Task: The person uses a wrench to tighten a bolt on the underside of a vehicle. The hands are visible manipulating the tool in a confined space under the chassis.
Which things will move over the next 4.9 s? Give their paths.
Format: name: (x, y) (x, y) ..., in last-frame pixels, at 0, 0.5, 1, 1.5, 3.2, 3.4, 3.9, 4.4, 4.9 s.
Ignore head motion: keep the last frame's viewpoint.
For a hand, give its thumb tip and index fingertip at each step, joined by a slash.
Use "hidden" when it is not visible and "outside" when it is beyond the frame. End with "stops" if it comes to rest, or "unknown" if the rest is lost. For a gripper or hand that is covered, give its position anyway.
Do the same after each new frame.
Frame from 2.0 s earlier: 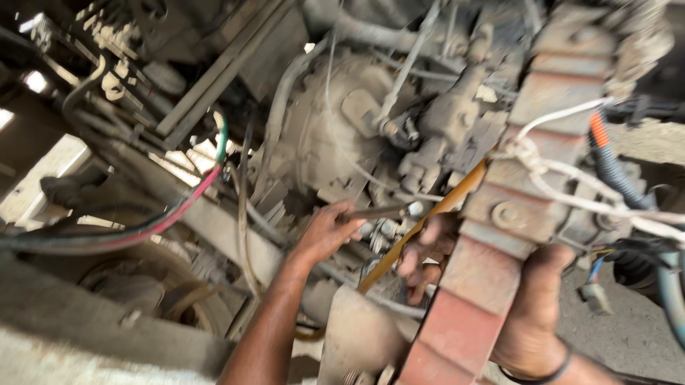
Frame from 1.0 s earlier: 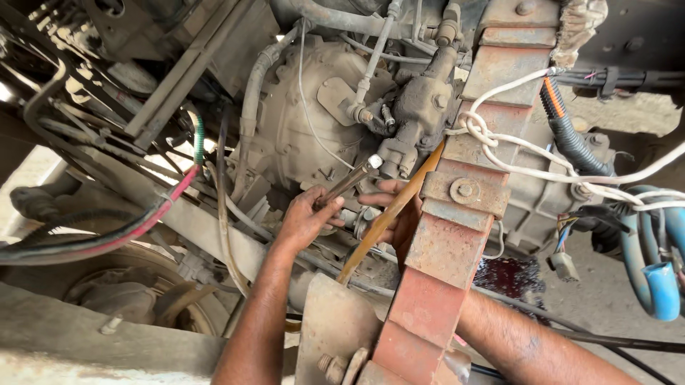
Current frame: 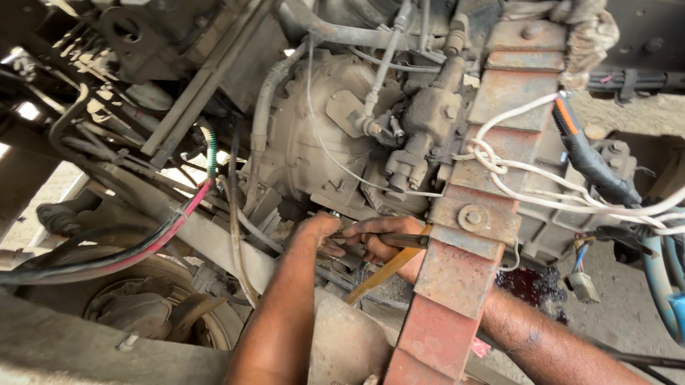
long steel L-shaped socket wrench: (383, 237) (330, 238) (328, 231) (323, 239) (244, 156) (210, 151) (140, 141) (203, 177) (207, 192)
left hand: (342, 224)/(345, 228) (345, 220)/(352, 223) (337, 212)/(345, 214) (316, 213)/(325, 214) (332, 294)/(332, 288) (336, 296)/(336, 291) (318, 304)/(328, 298) (318, 313)/(323, 308) (230, 201)/(217, 204)
right hand: (368, 240)/(350, 235) (319, 244)/(310, 230) (306, 251)/(318, 210) (283, 237)/(280, 226) (210, 145)/(228, 152) (163, 125)/(180, 121) (149, 158)/(141, 127) (235, 203)/(245, 188) (275, 228)/(274, 212)

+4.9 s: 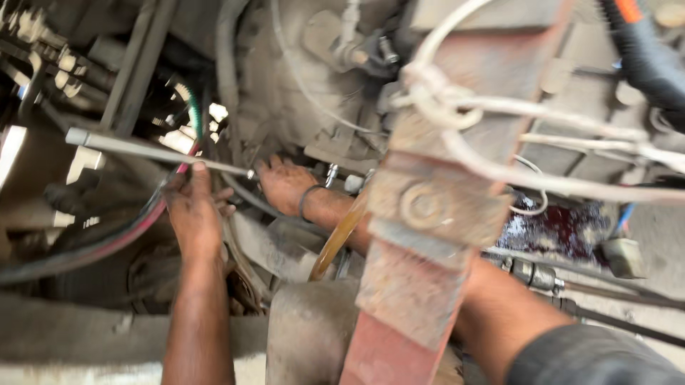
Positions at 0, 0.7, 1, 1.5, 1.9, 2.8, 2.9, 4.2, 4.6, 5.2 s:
long steel L-shaped socket wrench: (177, 157) (194, 160) (246, 156) (262, 197) (267, 195) (210, 221) (210, 226) (226, 184) (221, 177) (224, 167)
left hand: (197, 166)/(191, 170) (215, 148)/(236, 162) (285, 167)/(290, 174) (292, 187)/(299, 187) (295, 188)/(297, 187) (309, 210)/(306, 202) (306, 211)/(303, 202) (264, 177)/(270, 177) (252, 173)/(257, 172) (250, 162)/(259, 159)
right hand: (265, 185)/(262, 168) (354, 209)/(349, 195) (344, 203)/(339, 190) (367, 181)/(368, 168) (360, 176)/(362, 161) (338, 185)/(342, 171) (344, 173)/(349, 163) (353, 190)/(358, 178) (354, 171)/(358, 159) (351, 175)/(354, 171)

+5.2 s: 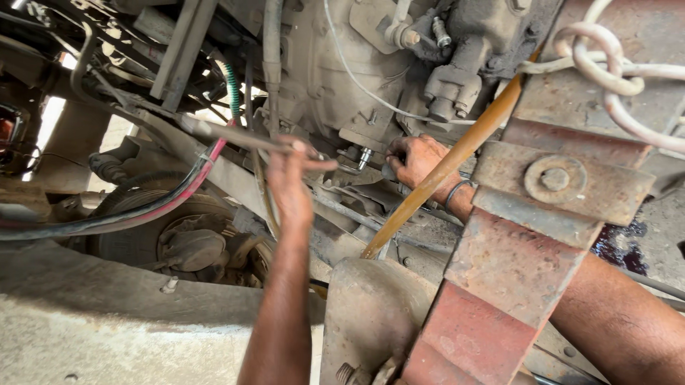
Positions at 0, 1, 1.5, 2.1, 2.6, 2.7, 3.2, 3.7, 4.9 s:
long steel L-shaped socket wrench: (268, 145) (232, 129) (224, 117) hidden hidden hidden (240, 127) (250, 133) (309, 116)
left hand: (294, 142)/(300, 139) (117, 56)/(79, 63) (112, 18)/(96, 33) unknown
right hand: (390, 160)/(391, 156) (390, 164)/(391, 156) (399, 175)/(401, 167) (397, 185)/(401, 177) (382, 155)/(388, 148) (384, 158)/(390, 151) (399, 171)/(406, 165) (391, 156)/(401, 152) (392, 158)/(399, 148)

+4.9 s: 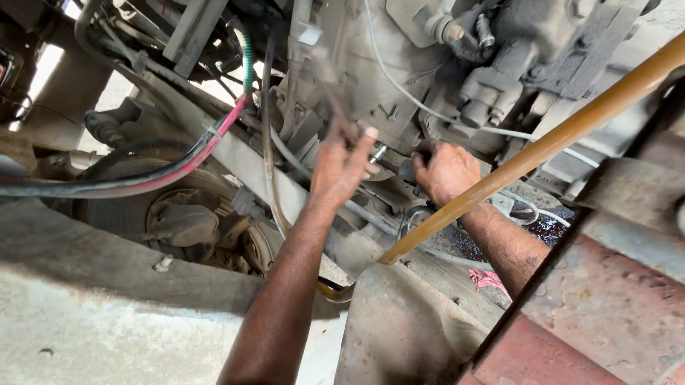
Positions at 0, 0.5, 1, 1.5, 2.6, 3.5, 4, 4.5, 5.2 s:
long steel L-shaped socket wrench: (335, 102) (432, 190) (432, 191) (417, 186) (380, 182) (388, 171) (348, 124) (173, 19) (237, 77)
left hand: (370, 131)/(358, 123) (413, 189)/(410, 180) (411, 185)/(406, 183) (407, 182)/(400, 176) (395, 172)/(380, 161) (374, 160)/(363, 149) (369, 159)/(358, 160) (335, 141)/(317, 143) (329, 150)/(319, 153)
right hand: (413, 158)/(421, 149) (414, 160)/(422, 152) (412, 161)/(418, 155) (413, 158)/(420, 155) (408, 135)/(391, 141) (361, 128)/(351, 119) (314, 77)/(308, 73) (144, 2)/outside (253, 97)/(265, 68)

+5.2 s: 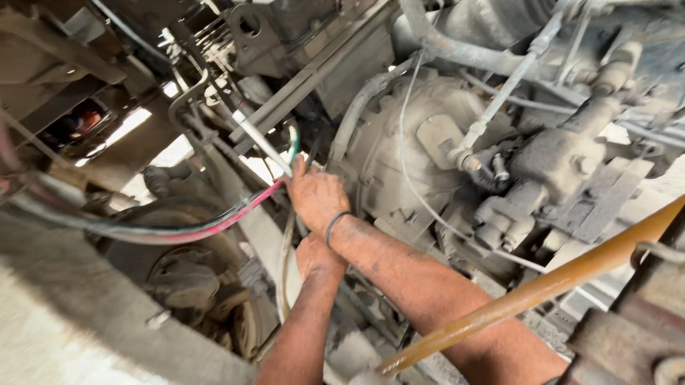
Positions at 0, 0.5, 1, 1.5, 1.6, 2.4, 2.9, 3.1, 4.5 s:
long steel L-shaped socket wrench: (280, 163) (280, 167) (274, 164) (290, 187) (298, 194) (298, 196) (327, 181) (359, 219) (402, 303)
left hand: (344, 240)/(334, 241) (341, 238)/(327, 230) (339, 226)/(324, 221) (333, 218)/(322, 230) (332, 210)/(318, 225) (328, 204)/(329, 208) (360, 212)/(353, 209) (387, 237)/(379, 234) (400, 293)/(410, 284)
right hand: (288, 180)/(305, 160) (295, 176)/(299, 164) (298, 180)/(302, 168) (347, 219)/(357, 208) (379, 229)/(386, 221) (426, 244)/(429, 243) (424, 240)/(428, 241) (426, 246)/(433, 248) (419, 243)/(430, 249)

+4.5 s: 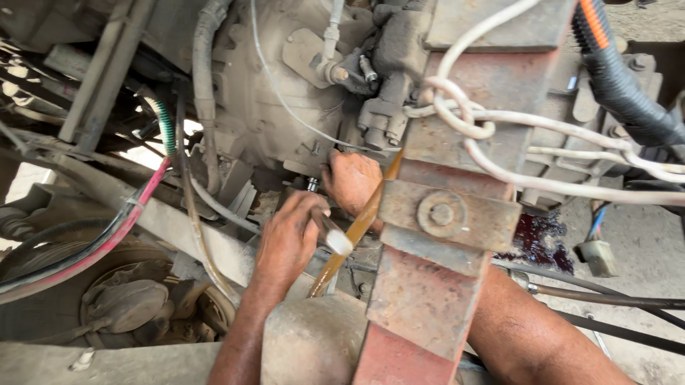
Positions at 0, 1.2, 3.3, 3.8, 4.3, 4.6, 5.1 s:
long steel L-shaped socket wrench: (324, 225) (300, 198) (285, 202) (303, 204) (283, 188) (265, 174) (259, 115)
left hand: (319, 217)/(325, 206) (316, 202)/(301, 197) (296, 205)/(286, 209) (296, 207)/(279, 209) (337, 164)/(318, 138) (314, 215)/(294, 203) (322, 214)/(305, 206)
right hand: (325, 167)/(337, 168) (289, 158)/(309, 152) unknown

